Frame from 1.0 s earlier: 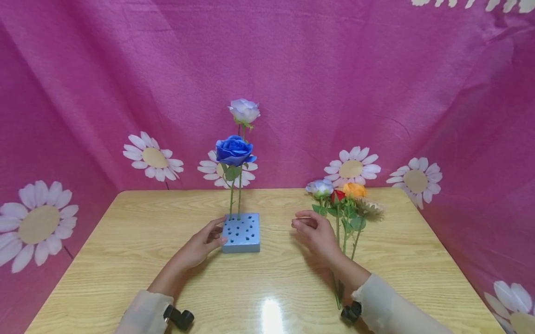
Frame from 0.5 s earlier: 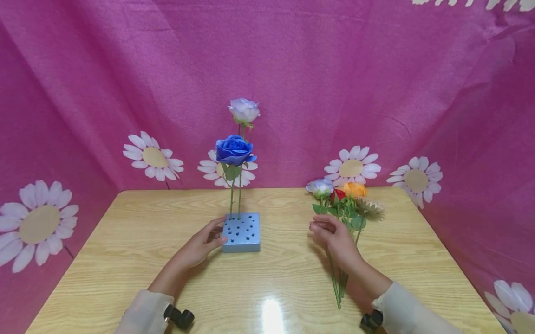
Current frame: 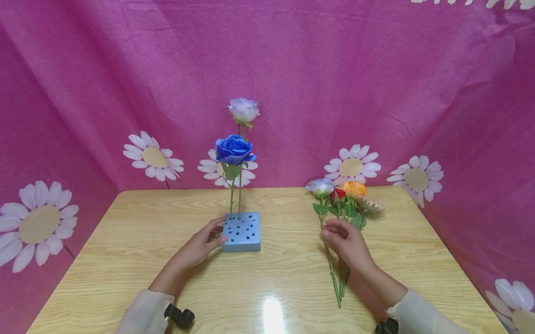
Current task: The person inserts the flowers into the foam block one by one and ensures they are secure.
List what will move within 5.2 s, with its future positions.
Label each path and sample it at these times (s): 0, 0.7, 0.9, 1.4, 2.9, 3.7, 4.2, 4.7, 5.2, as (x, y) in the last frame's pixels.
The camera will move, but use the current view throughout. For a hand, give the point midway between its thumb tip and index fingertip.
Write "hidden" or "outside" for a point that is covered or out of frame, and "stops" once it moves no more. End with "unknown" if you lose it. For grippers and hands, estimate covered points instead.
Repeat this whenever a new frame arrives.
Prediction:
pale lavender rose: (321, 192) (321, 192) (321, 192) (320, 192) (314, 191) (311, 191) (307, 189) (303, 177) (297, 161)
right hand: (325, 224) (327, 233) (326, 234) (325, 238) (320, 235) (312, 239) (308, 240) (302, 239) (293, 231)

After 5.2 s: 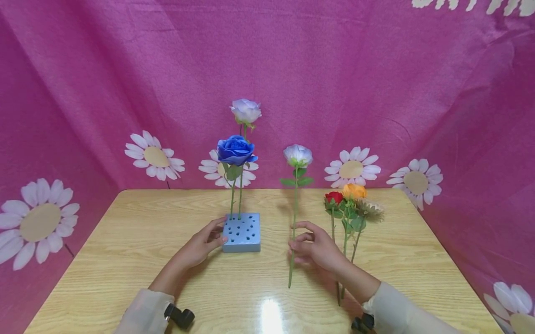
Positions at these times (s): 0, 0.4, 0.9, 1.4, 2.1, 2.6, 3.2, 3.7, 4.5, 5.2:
pale lavender rose: (298, 162) (293, 149) (287, 133) (279, 118) (273, 103) (265, 101) (259, 109) (259, 120) stops
right hand: (293, 232) (288, 224) (280, 214) (273, 204) (266, 191) (260, 188) (258, 193) (256, 201) (256, 202) (265, 202)

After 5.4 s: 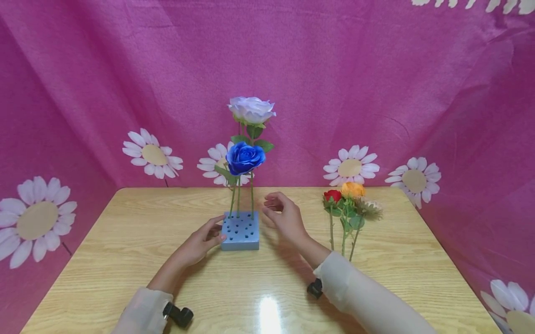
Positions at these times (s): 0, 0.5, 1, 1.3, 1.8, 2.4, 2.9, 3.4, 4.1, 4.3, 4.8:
right hand: (267, 202) (278, 207) (287, 210) (295, 213) (311, 217) (330, 225) (333, 233) (332, 237) (331, 237) (331, 235) (329, 233)

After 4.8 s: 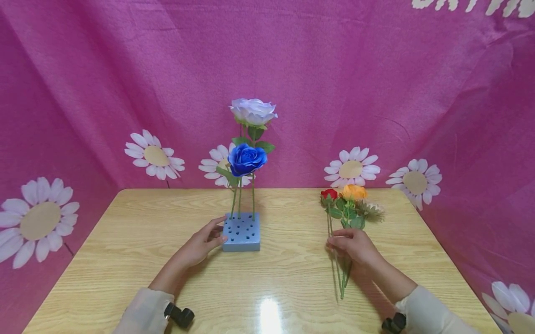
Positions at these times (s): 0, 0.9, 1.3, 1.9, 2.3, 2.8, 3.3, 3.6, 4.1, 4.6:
red rose: (329, 198) (327, 195) (323, 190) (313, 182) (306, 177) (297, 169) (293, 162) (289, 159) (286, 159) (268, 152)
right hand: (330, 234) (321, 231) (317, 231) (307, 231) (300, 231) (292, 231) (286, 232) (282, 232) (274, 231) (255, 225)

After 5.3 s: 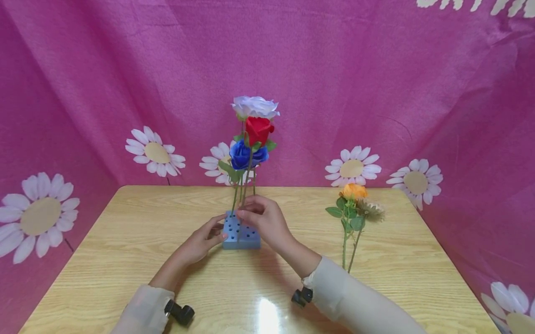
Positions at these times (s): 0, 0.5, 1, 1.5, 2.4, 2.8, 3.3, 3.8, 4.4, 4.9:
red rose: (258, 134) (254, 129) (248, 129) (246, 129) (244, 151) stops
right hand: (241, 208) (238, 200) (236, 198) (235, 198) (235, 208) (234, 210) (235, 211) (245, 212) (263, 214) (280, 214)

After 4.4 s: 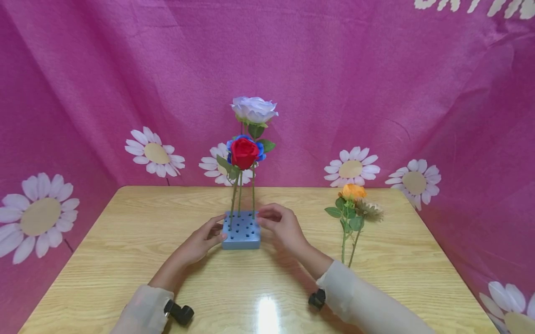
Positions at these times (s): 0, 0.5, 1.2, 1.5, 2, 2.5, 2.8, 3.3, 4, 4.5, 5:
orange rose: (353, 194) (353, 194) (353, 194) (353, 194) (353, 194) (353, 194) (353, 194) (353, 195) (351, 194) (344, 193) (342, 192)
right hand: (261, 214) (279, 215) (300, 219) (308, 223) (320, 227) (335, 230) (343, 233) (344, 236) (340, 238) (342, 236) (341, 230)

